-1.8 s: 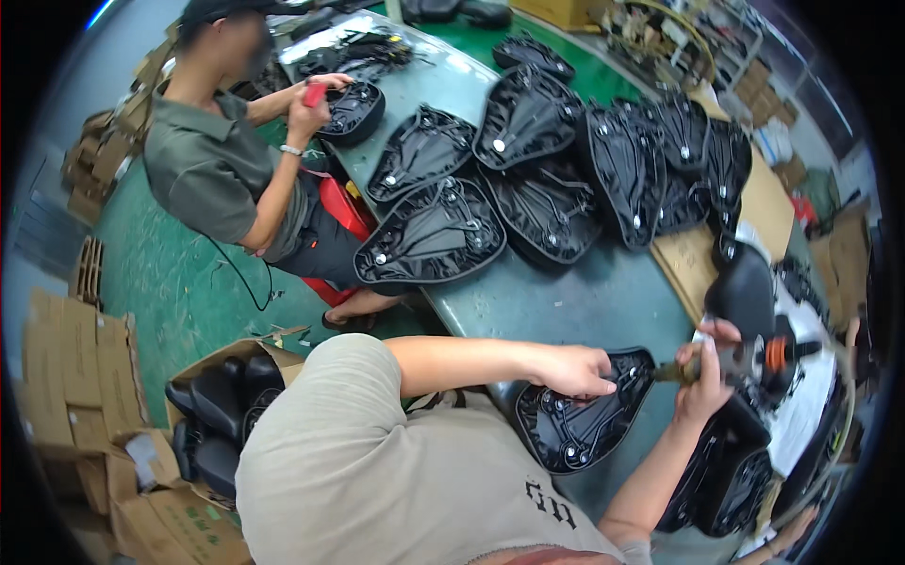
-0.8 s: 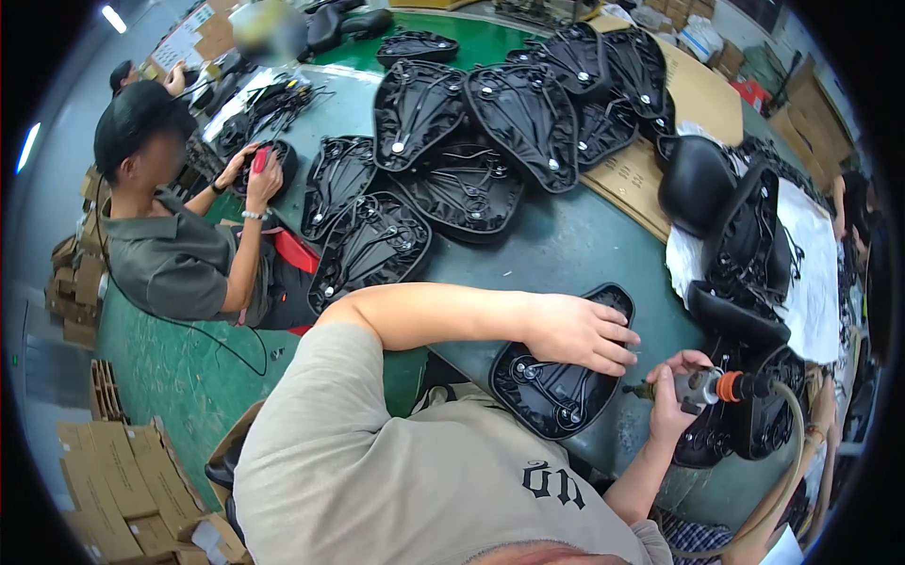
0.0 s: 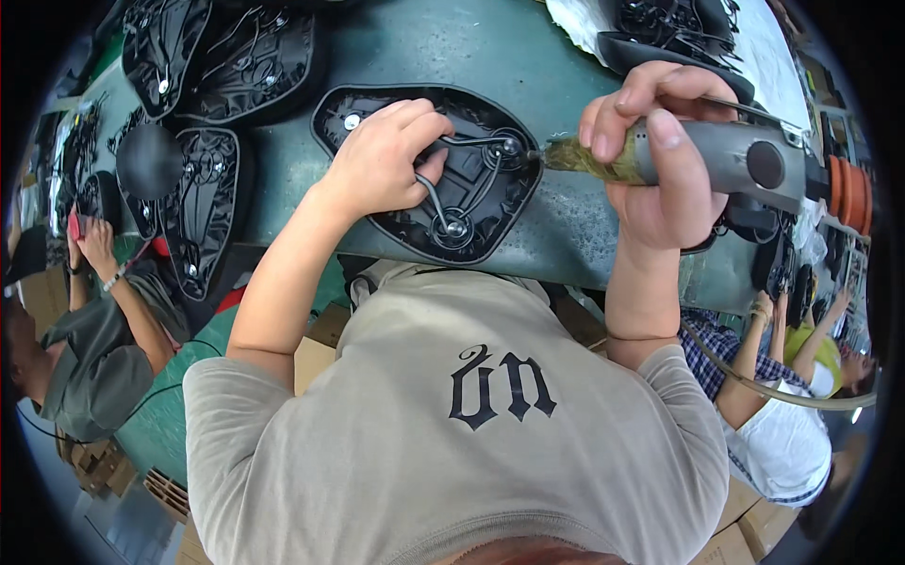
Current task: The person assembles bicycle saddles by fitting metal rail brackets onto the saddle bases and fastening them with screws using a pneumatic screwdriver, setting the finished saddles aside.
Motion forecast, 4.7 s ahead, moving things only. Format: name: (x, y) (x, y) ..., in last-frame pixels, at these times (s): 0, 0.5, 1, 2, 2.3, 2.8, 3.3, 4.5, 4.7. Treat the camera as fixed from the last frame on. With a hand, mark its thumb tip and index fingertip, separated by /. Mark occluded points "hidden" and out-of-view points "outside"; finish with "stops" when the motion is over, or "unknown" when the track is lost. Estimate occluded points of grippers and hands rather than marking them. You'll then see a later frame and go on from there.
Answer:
pneumatic screwdriver: (714, 158) (678, 97) (679, 94) (714, 242) (661, 227) (665, 251) (695, 211) (681, 212) (688, 222)
black bicycle saddle: (431, 172) (412, 161) (417, 163) (435, 154) (414, 158) (392, 168) (97, 170) (116, 157) (116, 157)
left hand: (436, 151)/(442, 133) (400, 164)/(411, 99) (220, 102)/(218, 46) (442, 150)/(444, 103) (439, 150)/(441, 106) (433, 153)/(430, 110) (89, 164)/(71, 168) outside outside
right hand: (671, 130)/(676, 72) (603, 84)/(615, 51) (607, 91)/(616, 70) (639, 211)/(660, 130) (559, 199)/(600, 142) (596, 232)/(627, 158) (651, 183)/(671, 154) (629, 181)/(664, 157) (642, 185)/(675, 166)

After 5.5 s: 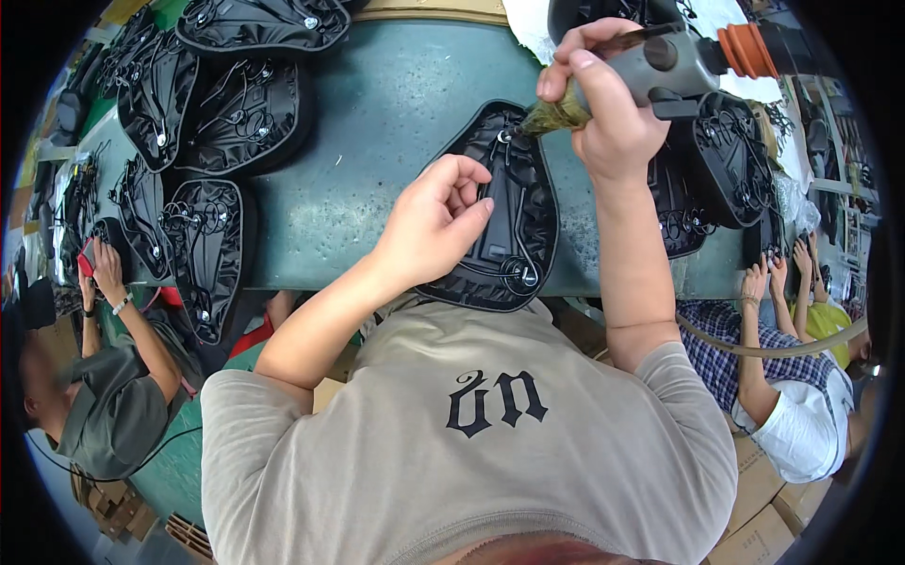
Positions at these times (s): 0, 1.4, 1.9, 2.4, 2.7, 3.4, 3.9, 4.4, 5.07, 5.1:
pneumatic screwdriver: (643, 76) (583, 26) (599, 36) (725, 169) (703, 160) (676, 133) (689, 107) (578, 50) (673, 185) (670, 185)
black bicycle saddle: (491, 212) (489, 202) (494, 210) (451, 171) (453, 176) (424, 177) (426, 179) (415, 181) (425, 155) (428, 155)
left hand: (486, 205)/(479, 179) (477, 201)/(478, 176) (483, 192)/(484, 168) (420, 195)/(408, 161) (371, 187)/(392, 131) (414, 174)/(429, 139) (415, 158)/(428, 139) (412, 160)/(428, 135) (433, 161)/(419, 122) (432, 162)/(419, 124)
right hand: (583, 61)/(584, 34) (525, 38)/(527, 27) (532, 39)/(540, 25) (657, 141)/(681, 114) (635, 140)/(660, 110) (585, 111)/(614, 75) (641, 89)/(636, 39) (541, 50)/(527, 26) (648, 176)/(654, 91) (629, 172)/(646, 93)

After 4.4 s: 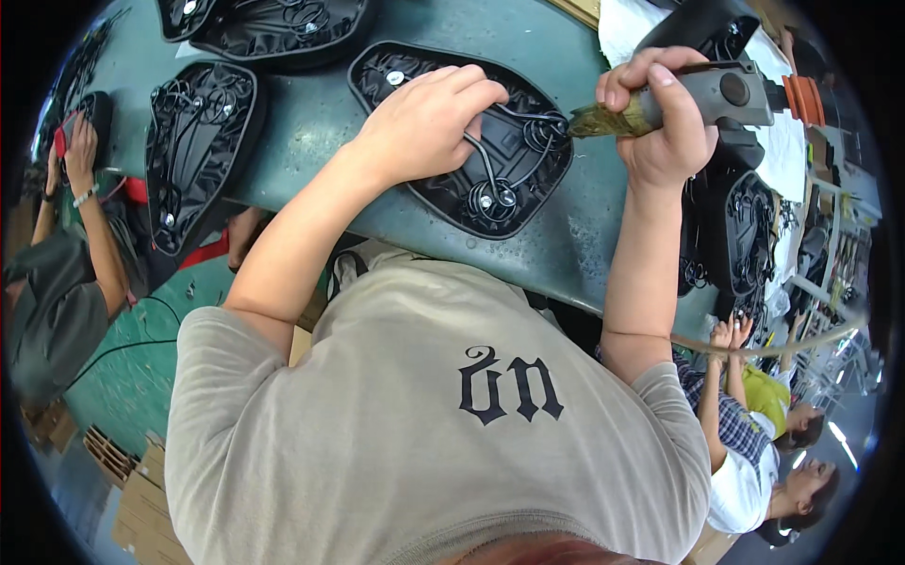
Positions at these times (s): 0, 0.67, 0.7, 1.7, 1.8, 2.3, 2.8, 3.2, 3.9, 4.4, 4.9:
pneumatic screwdriver: (693, 99) (749, 258) (748, 257) (749, 279) (732, 254) (695, 221) (691, 237) (688, 231) (691, 248) (721, 262) (727, 155)
black bicycle saddle: (467, 138) (484, 116) (488, 118) (484, 121) (461, 121) (120, 48) (119, 49) (160, 24) stops
black bicycle saddle: (700, 31) (700, 31) (700, 31) (700, 31) (700, 31) (700, 31) (700, 31) (700, 31) (674, 15) (442, 132) (513, 205)
left hand: (467, 116)/(497, 98) (487, 125)/(490, 82) (485, 126)/(490, 84) (485, 129)/(500, 88) (468, 135)/(485, 86) unknown
right hand: (661, 81)/(660, 55) (731, 240)/(768, 183) (719, 230)/(762, 181) (734, 251)/(773, 213) (708, 224)/(736, 196) (656, 189)/(679, 174) (657, 207)/(683, 198) (647, 196)/(674, 186) (657, 211)/(691, 199) (693, 228)/(714, 213) (660, 108)/(690, 89)

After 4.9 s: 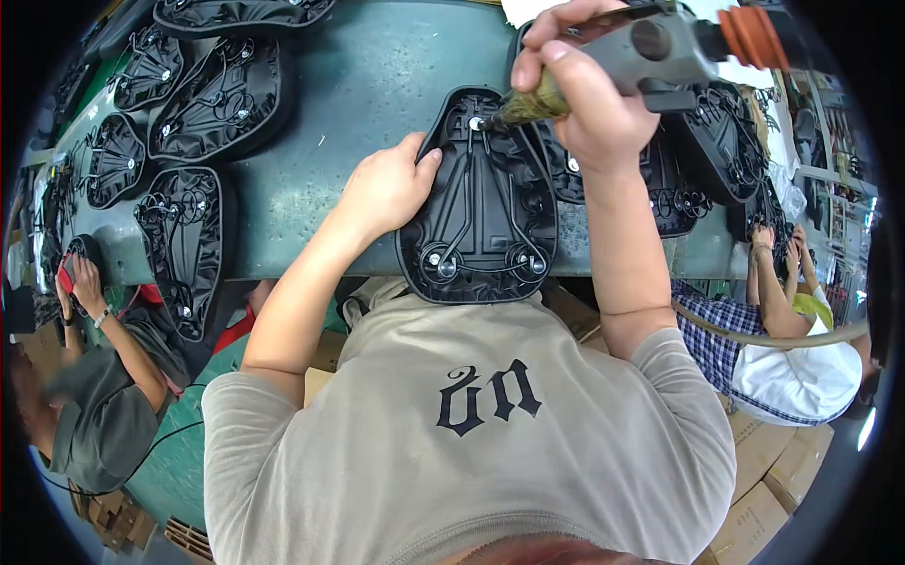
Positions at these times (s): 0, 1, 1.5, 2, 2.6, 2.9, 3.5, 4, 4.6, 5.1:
pneumatic screwdriver: (636, 59) (531, 17) (611, 52) (660, 80) (611, 47) (671, 84) (619, 130) (626, 155) (619, 177) (632, 198)
black bicycle saddle: (477, 201) (477, 197) (459, 181) (416, 145) (414, 142) (411, 142) (409, 133) (400, 134) (117, 112) (126, 164)
left hand: (435, 153)/(418, 144) (432, 151)/(419, 147) (398, 145)/(385, 148) (408, 116)/(415, 92) (409, 113)/(412, 97) (410, 115)/(409, 100) (414, 139)/(396, 106) (409, 135)/(395, 102) (93, 132)/(78, 144) (122, 161)/(107, 177)
right hand: (544, 49)/(565, 13) (476, 8)/(482, 9) (568, 20)/outside (653, 75)/(647, 30) (555, 54)/(547, 37) (664, 78)/outside (554, 130)/(558, 66) (559, 154)/(575, 94) (569, 169)/(582, 130) (572, 181)/(589, 152)

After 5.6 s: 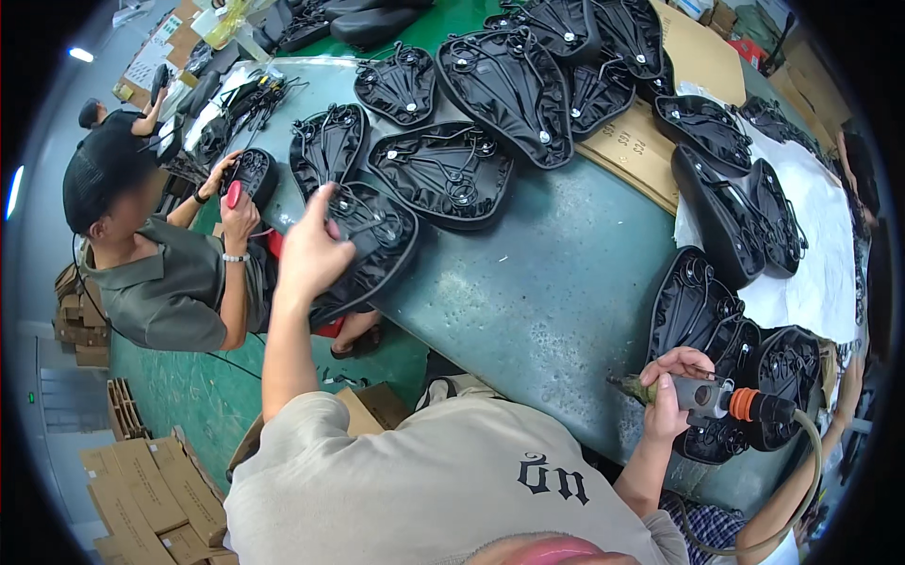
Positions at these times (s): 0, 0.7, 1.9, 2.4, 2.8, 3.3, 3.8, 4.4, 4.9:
pneumatic screwdriver: (693, 395) (664, 419) (690, 482) (693, 470) (690, 468) (726, 482) (703, 442) (726, 471) (713, 386)
black bicycle saddle: (693, 308) (693, 308) (660, 342) (659, 344) (664, 349) (610, 342) (613, 337) (579, 345) (570, 348)
left hand: (340, 239)/(326, 181) (466, 91)/(434, 49) (628, 335)/(612, 289) (629, 338)/(613, 293) (633, 339)/(618, 298) (597, 288)/(599, 266) (614, 362)/(613, 308) (561, 317)/(595, 313) (556, 312)/(583, 313)
right hand: (661, 374)/(685, 353) (630, 394)/(662, 377) (662, 448)/(701, 437) (666, 434)/(682, 434) (655, 431)/(676, 426) (718, 490)/(766, 444) (671, 412)/(697, 394) (732, 483)/(770, 429) (701, 367)/(708, 331)

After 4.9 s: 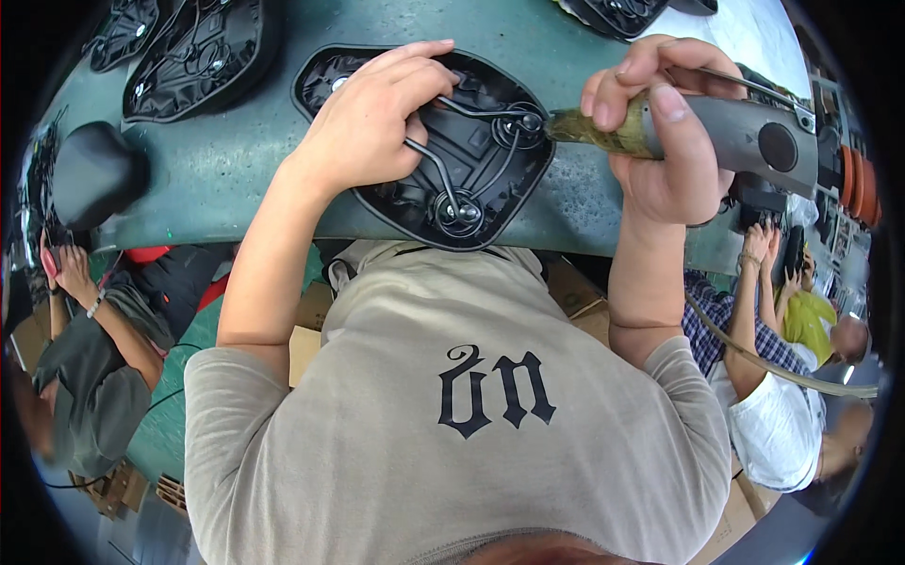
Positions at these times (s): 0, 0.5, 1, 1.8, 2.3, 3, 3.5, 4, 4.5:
pneumatic screwdriver: (714, 137) (798, 189) (694, 160) (660, 159) (654, 157) (708, 167) (677, 207) (672, 178) (662, 202)
black bicycle saddle: (436, 144) (433, 136) (103, 64) (102, 100) (73, 141) (106, 119) stops
right hand: (677, 105)/(666, 42) (742, 128)/(752, 74) (649, 134)/(665, 108) (628, 143)/(658, 122) (625, 140)/(658, 119) (647, 135)/(669, 106) (622, 153)/(646, 143) (617, 141)/(644, 130) (618, 173)/(650, 153)

